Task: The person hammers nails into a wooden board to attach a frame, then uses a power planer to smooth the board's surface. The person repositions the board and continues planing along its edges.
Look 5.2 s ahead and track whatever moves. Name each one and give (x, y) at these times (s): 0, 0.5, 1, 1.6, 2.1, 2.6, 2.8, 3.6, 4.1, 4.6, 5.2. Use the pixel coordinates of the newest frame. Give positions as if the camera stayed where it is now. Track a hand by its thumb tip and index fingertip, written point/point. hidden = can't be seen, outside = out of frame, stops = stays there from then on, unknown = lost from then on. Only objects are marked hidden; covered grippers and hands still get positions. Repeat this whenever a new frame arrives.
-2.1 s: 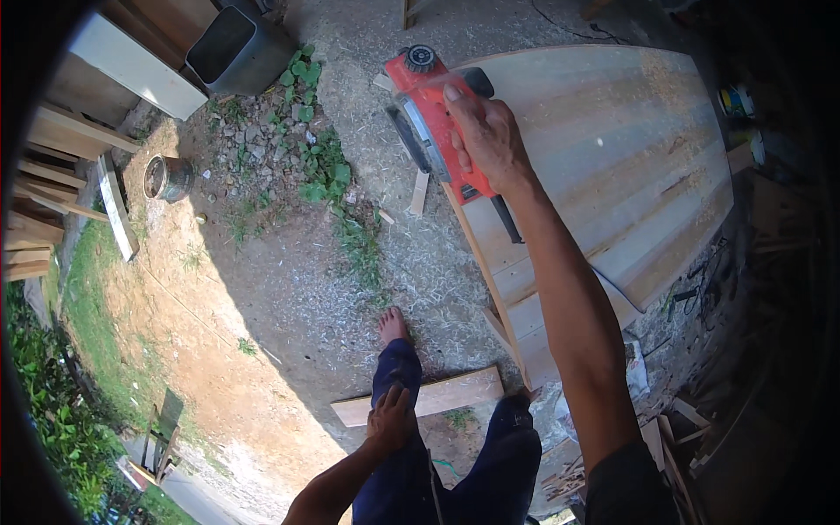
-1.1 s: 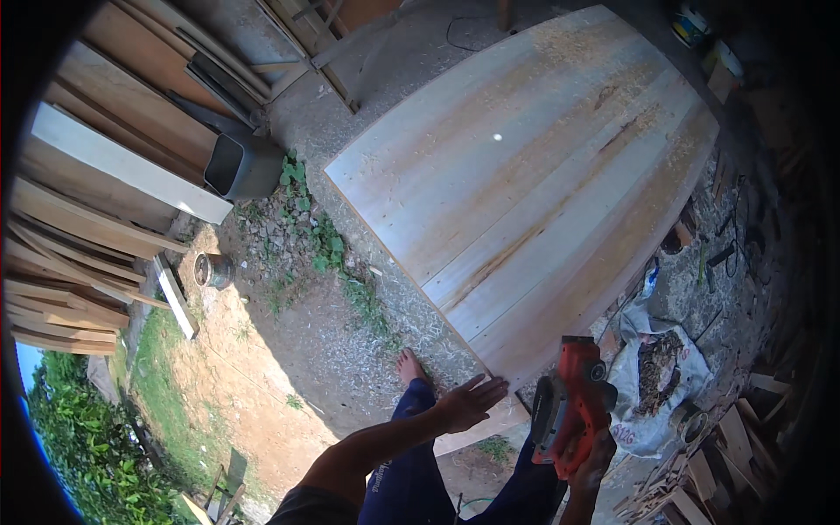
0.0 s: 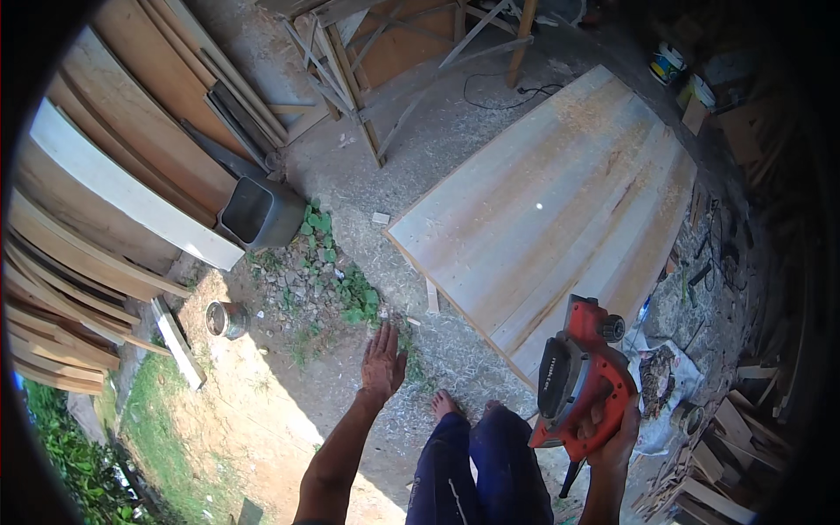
red electric planer: (580, 378) (555, 336) (537, 293) (506, 261) (455, 199) (459, 210) (462, 225) (458, 263) (492, 394) (455, 391) (499, 418)
blue-grey power cord: hidden hidden hidden (601, 254) (569, 211) (561, 222) (544, 236) (568, 231) (561, 335) (540, 365) (492, 303)
left hand: (405, 353)/(392, 327) (420, 248)/(420, 222) (441, 218)/(447, 192) (508, 162)/(514, 137) (493, 165)/(508, 146) (430, 214)/(454, 199) (395, 236)/(423, 226) (468, 255)/(469, 303) (521, 317)/(537, 365) (519, 374)/(519, 392) (481, 307)/(478, 320)
right hand: (639, 397)/(608, 387) (605, 348)/(578, 353) (584, 305)/(557, 309) (518, 259)/(515, 268) (447, 204)/(469, 209) (471, 223)/(460, 232) (479, 245)/(451, 247) (462, 329)/(467, 287) (481, 478)/(511, 437) (431, 465)/(460, 433) (478, 491)/(507, 466)

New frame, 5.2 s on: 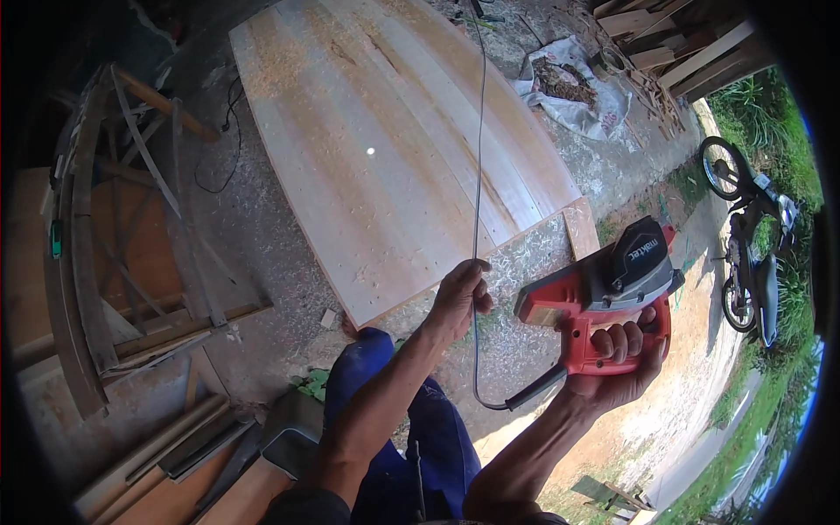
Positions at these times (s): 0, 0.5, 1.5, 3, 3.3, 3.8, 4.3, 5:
red electric planer: (609, 299) (467, 323) (371, 335) (315, 233) (307, 212) (292, 169) (282, 145) (263, 108)
blue-grey power cord: (475, 249) (506, 276) (429, 288) (350, 202) (341, 181) (303, 139) (291, 125) (279, 92)
left hand: (478, 264)/(487, 269) (509, 327)/(520, 314) (368, 362)/(428, 335) (345, 244)/(361, 236) (336, 224)/(351, 215) (287, 181)/(301, 176) (272, 162)/(288, 159) (260, 113)/(272, 111)
right hand: (664, 341)/(654, 310) (483, 339)/(483, 334) (372, 353)/(387, 348) (308, 237)/(325, 246) (299, 215)/(317, 227) (284, 168)/(305, 180) (273, 144)/(292, 155) (255, 108)/(271, 118)

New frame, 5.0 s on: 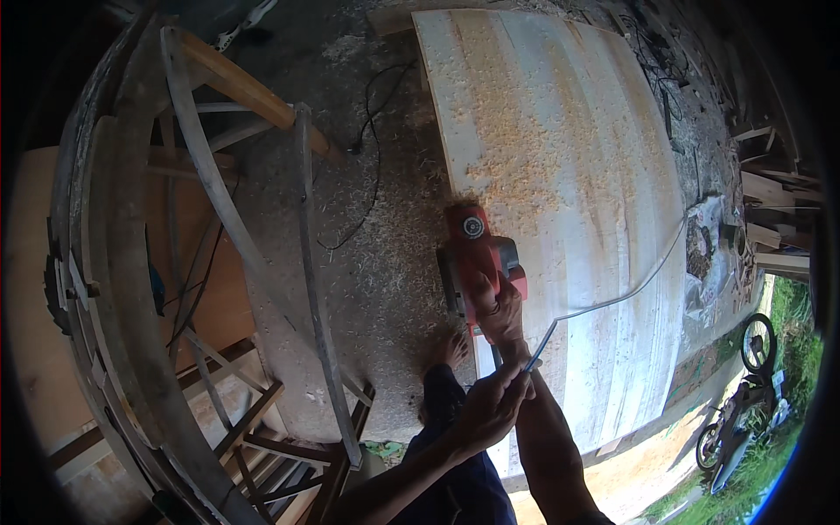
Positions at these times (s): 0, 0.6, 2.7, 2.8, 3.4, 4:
red electric planer: (479, 266) (471, 210) (418, 38) (415, 34) (454, 142) (444, 107)
blue-grey power cord: (549, 335) (551, 279) (484, 71) (479, 68) (543, 144) (513, 114)
left hand: (525, 377)/(531, 361) (529, 328)/(538, 314) (462, 93)/(474, 98) (461, 88)/(471, 92) (526, 191)/(530, 180) (499, 148)/(502, 138)
right hand: (476, 276)/(482, 282) (465, 212)/(470, 225) (417, 17)/(424, 48) (414, 12)/(420, 43) (457, 144)/(461, 165) (444, 107)/(448, 129)

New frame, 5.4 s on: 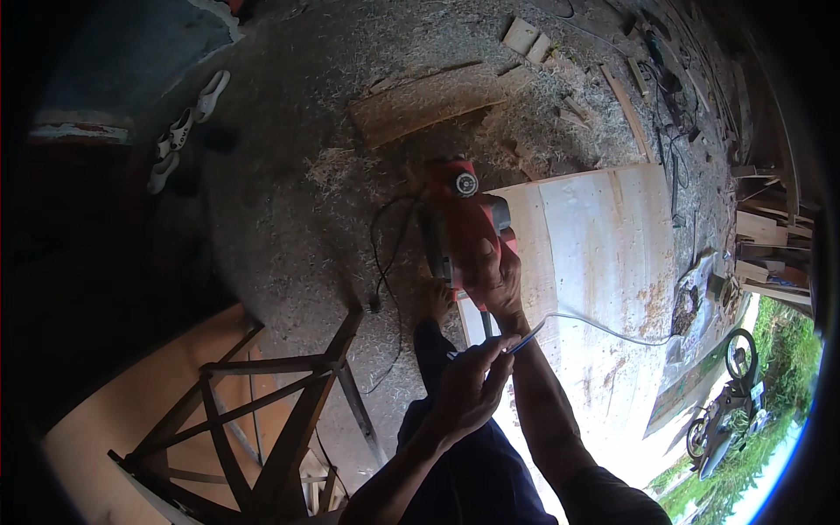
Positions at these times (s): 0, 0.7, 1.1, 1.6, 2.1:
red electric planer: (466, 230) (527, 338) (535, 325) (549, 318) (594, 312)
blue-grey power cord: (533, 332) (562, 378) (593, 353) (607, 356) (685, 289)
left hand: (511, 357)/(516, 338) (451, 256)/(451, 220) (446, 327)/(443, 295) (409, 340)/(404, 332) (363, 269)/(367, 267)
right hand: (481, 244)/(475, 248) (539, 371)/(540, 360) (549, 362)/(557, 339) (575, 333)/(560, 335) (634, 311)/(597, 334)

